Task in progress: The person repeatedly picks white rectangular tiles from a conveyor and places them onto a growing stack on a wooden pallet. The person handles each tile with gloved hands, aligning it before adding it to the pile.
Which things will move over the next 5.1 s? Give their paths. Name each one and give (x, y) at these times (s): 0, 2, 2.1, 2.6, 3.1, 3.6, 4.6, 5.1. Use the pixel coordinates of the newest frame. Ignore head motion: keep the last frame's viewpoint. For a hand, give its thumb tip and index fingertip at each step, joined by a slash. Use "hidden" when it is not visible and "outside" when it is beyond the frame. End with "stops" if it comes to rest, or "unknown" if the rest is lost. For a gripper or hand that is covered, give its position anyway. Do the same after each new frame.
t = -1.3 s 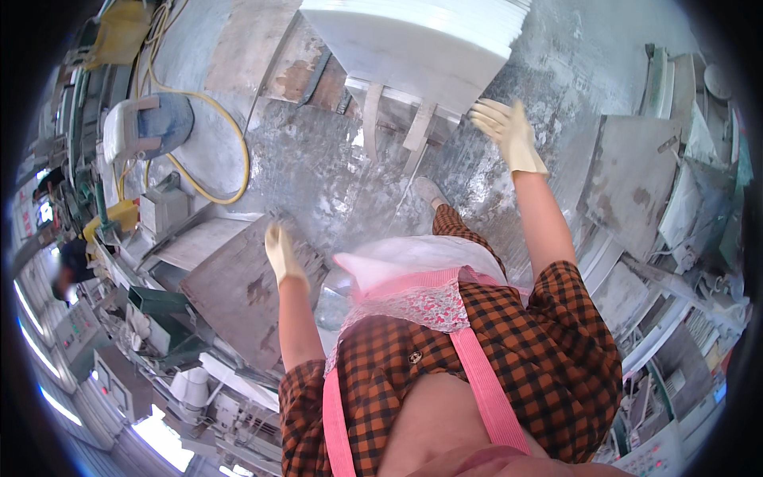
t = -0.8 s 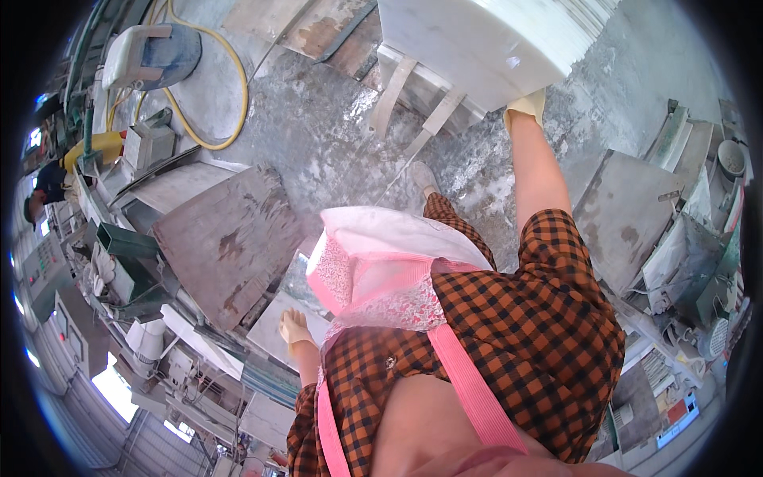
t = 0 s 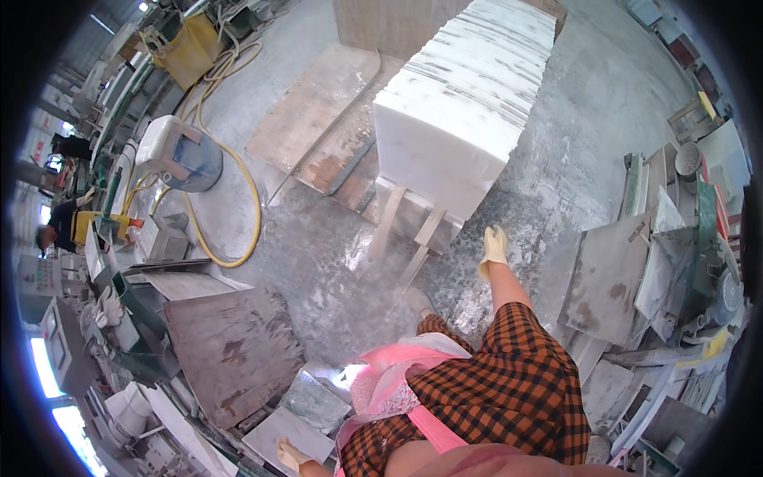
left hand: (281, 441)/(280, 438) outside outside outside stops
right hand: (489, 227)/(495, 224) (454, 333)/(461, 316) (453, 335)/(460, 317) (434, 340)/(437, 321) (448, 334)/(451, 318) (439, 338)/(440, 321) (439, 335)/(441, 321) (445, 321)/(448, 308)

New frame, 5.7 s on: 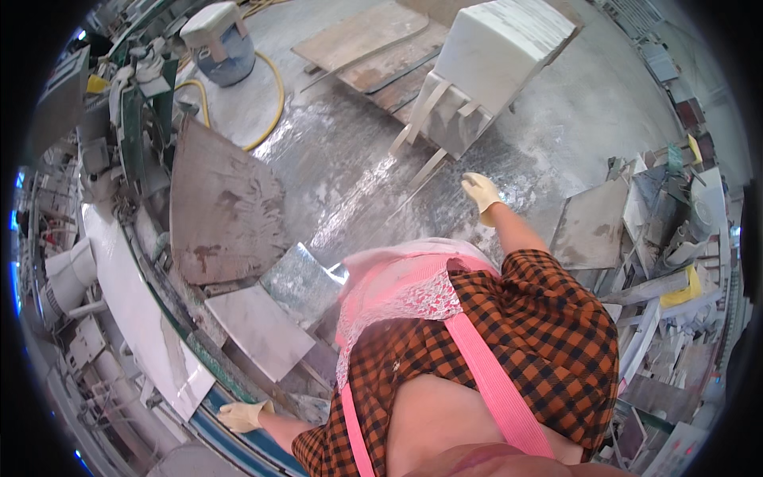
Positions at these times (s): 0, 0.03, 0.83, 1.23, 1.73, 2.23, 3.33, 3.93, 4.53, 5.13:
white marble tile with grey veins: (167, 363) (167, 363) (179, 378) (178, 372) (148, 350) (116, 294) (463, 77) (459, 78) (482, 57) (482, 57)
left hand: (222, 409)/(223, 413) (221, 409)/(223, 413) (202, 387)/(202, 400) (193, 414)/(195, 406) (147, 410)/(136, 405) (80, 298)/(78, 303) (411, 53)/(413, 56) (412, 49)/(413, 51) (225, 221)/(221, 223) (164, 349)/(160, 359)
right hand: (463, 182)/(463, 173) (463, 183)/(463, 174) (428, 185)/(426, 178) (443, 194)/(445, 187) (439, 222)/(444, 214) (432, 163)/(424, 169) (502, 102)/(487, 106) (499, 103)/(487, 107) (506, 101)/(486, 99) (415, 131)/(405, 142)

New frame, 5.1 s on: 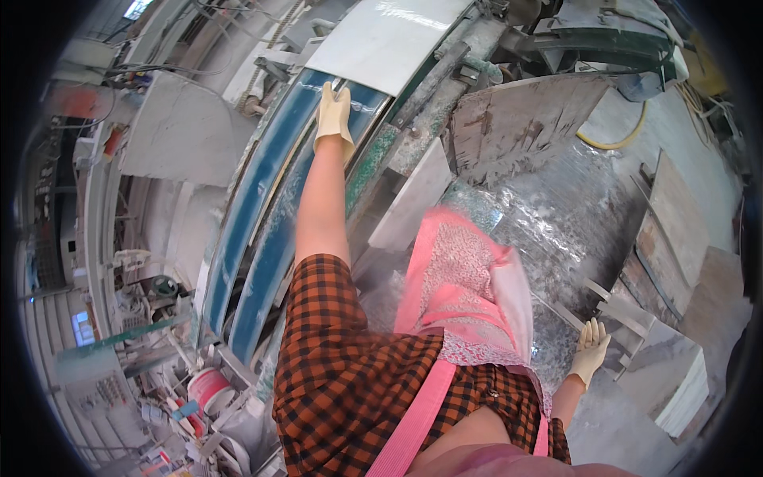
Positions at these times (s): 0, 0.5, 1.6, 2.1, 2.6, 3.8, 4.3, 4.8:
plain white marble tile: (379, 50) (375, 51) (301, 53) (627, 163) (653, 346) (663, 352) (662, 358) (656, 360)
left hand: (344, 91)/(327, 84) (349, 73)/(345, 74) (251, 30)/(256, 37) (608, 141)/(600, 113) (658, 348)/(660, 354) (687, 352)/(697, 356) (506, 228)/(494, 219) (426, 284)/(416, 279)
right hand: (610, 336)/(600, 323) (611, 362)/(602, 352) (596, 298)/(585, 289) (643, 287)/(626, 272) (636, 385)/(636, 377) (641, 387)/(641, 380) (640, 380)/(637, 372) (667, 306)/(670, 301)

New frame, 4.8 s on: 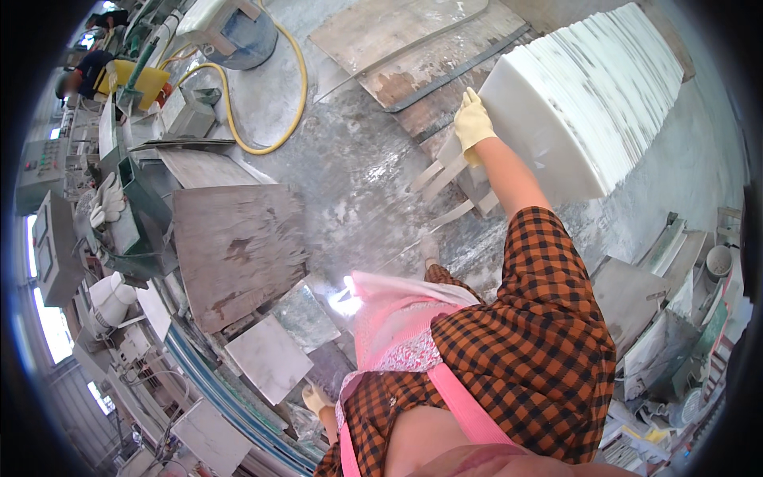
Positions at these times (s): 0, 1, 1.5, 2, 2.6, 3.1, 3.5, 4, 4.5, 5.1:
left hand: (313, 385)/(312, 385) (312, 403)/(307, 401) (297, 341)/(293, 337) (274, 259)/(276, 255) (260, 221)/(263, 220) (255, 147)/(257, 148) (277, 58)/(279, 63) (312, 46)/(316, 46) (330, 96)/(330, 83) (350, 70)/(352, 81)
right hand: (458, 108)/(458, 96) (465, 128)/(468, 118) (478, 233)/(479, 226) (498, 251)/(500, 251) (469, 225)/(466, 233) (457, 163)/(454, 170) (437, 198)/(432, 202) (392, 223)/(390, 228) (402, 233)/(398, 243) (420, 112)/(418, 119)

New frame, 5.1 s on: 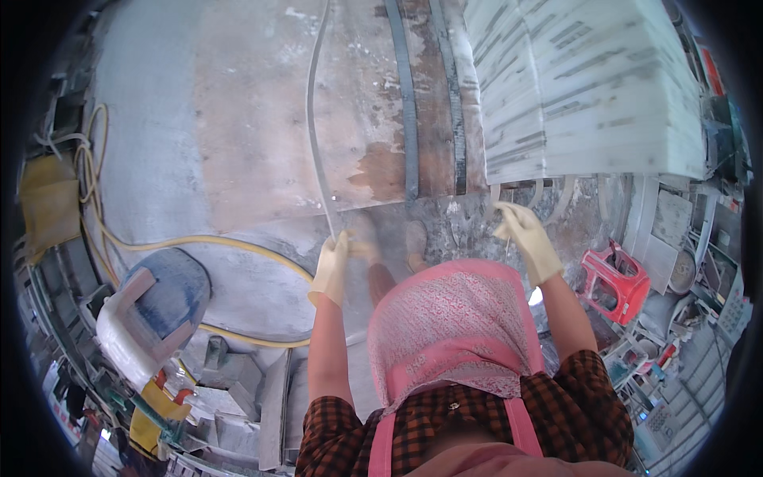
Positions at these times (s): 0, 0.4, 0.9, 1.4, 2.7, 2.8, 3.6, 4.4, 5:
long thin white foam strip: (312, 125) (428, 82) (456, 98) (431, 161) (504, 86) (506, 87) (522, 110) (500, 118) (543, 114)
left hand: (348, 232)/(357, 232) (518, 201)/(516, 192) (426, 141)/(440, 137) (362, 52)/(368, 63) (486, 35)/(482, 42) (487, 35)/(483, 43) (481, 94)/(466, 83) (315, 212)/(305, 207) (318, 216)/(311, 207)
right hand: (508, 214)/(498, 212) (486, 160)/(467, 175) (545, 170)/(527, 171) (589, 262)/(583, 256) (559, 252)/(554, 246) (558, 251)/(554, 246) (505, 249)/(494, 253) (486, 228)/(475, 235) (535, 224)/(523, 213)

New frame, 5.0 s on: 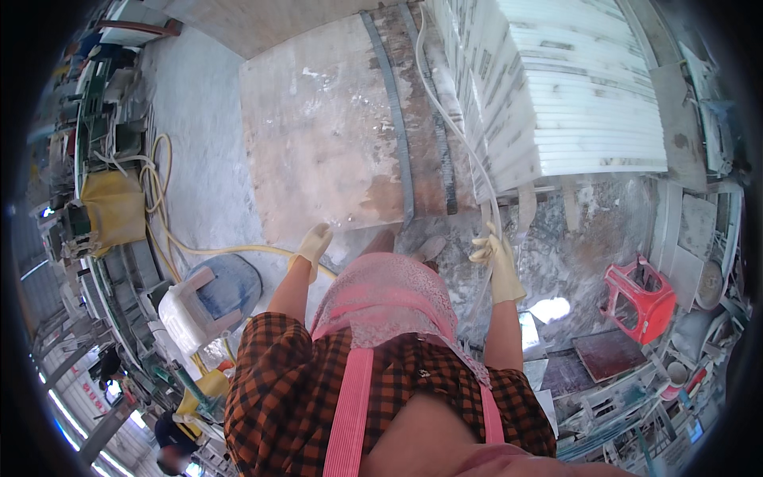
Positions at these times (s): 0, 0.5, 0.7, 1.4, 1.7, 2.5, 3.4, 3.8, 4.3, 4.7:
long thin white foam strip: (467, 145) (463, 122) (463, 119) (455, 112) (449, 107) stops
left hand: (329, 232)/(328, 226) (303, 239)/(298, 232) (286, 243)/(282, 235) (285, 242)/(281, 234) (315, 216)/(313, 208) (335, 202)/(336, 200) stops
right hand: (492, 237)/(488, 227) (471, 232)/(459, 239) (467, 214)/(454, 219) (480, 208)/(483, 210) (493, 244)/(488, 246) (516, 248)/(512, 253) (514, 239)/(512, 244) stops

